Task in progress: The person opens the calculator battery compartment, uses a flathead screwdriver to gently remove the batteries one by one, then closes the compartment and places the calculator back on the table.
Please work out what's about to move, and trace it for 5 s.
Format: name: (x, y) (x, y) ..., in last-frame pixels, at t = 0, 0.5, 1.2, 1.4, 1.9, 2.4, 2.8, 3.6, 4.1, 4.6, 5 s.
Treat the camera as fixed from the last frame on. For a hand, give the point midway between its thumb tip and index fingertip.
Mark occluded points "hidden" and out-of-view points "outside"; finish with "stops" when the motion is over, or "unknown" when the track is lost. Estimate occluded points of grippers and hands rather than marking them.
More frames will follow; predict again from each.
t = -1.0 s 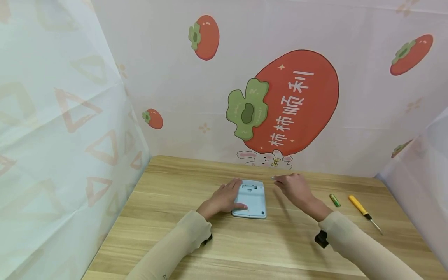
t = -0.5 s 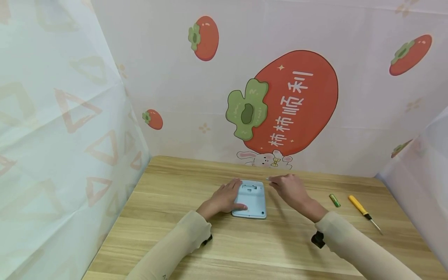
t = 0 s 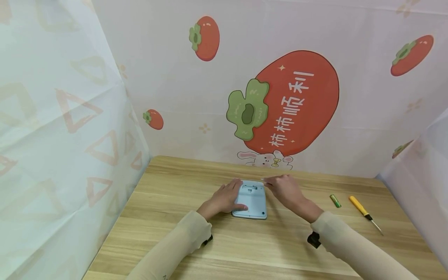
small light blue battery cover: (263, 180) (257, 183) (250, 183) (248, 183) stops
right hand: (261, 184) (257, 185) (250, 187) (248, 188) (245, 188) stops

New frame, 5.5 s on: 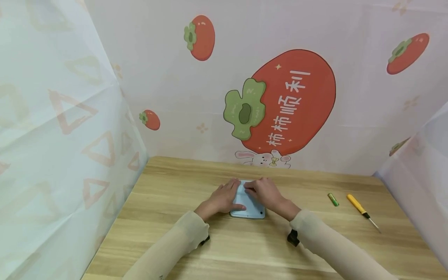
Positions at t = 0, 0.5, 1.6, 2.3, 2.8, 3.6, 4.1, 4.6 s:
light blue calculator: (248, 200) (248, 200) (248, 200) (248, 199) (249, 199) (248, 199) (245, 196) (243, 190)
left hand: (240, 194) (240, 194) (239, 208) (238, 207) (237, 209) (236, 206) (233, 201) (230, 196)
right hand: (242, 188) (243, 188) (250, 185) (250, 184) (250, 186) (255, 184) stops

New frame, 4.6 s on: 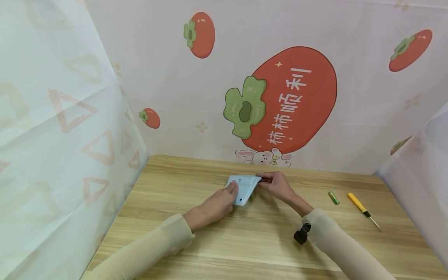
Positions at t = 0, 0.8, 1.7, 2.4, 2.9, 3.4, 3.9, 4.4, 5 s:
light blue calculator: (244, 189) (250, 180) (252, 188) (257, 190) (257, 193) (258, 195) stops
left hand: (230, 195) (238, 190) (241, 197) (244, 198) (242, 201) (241, 202) (238, 204) stops
right hand: (254, 180) (258, 172) (256, 173) (252, 174) (249, 178) (245, 181) (241, 180) stops

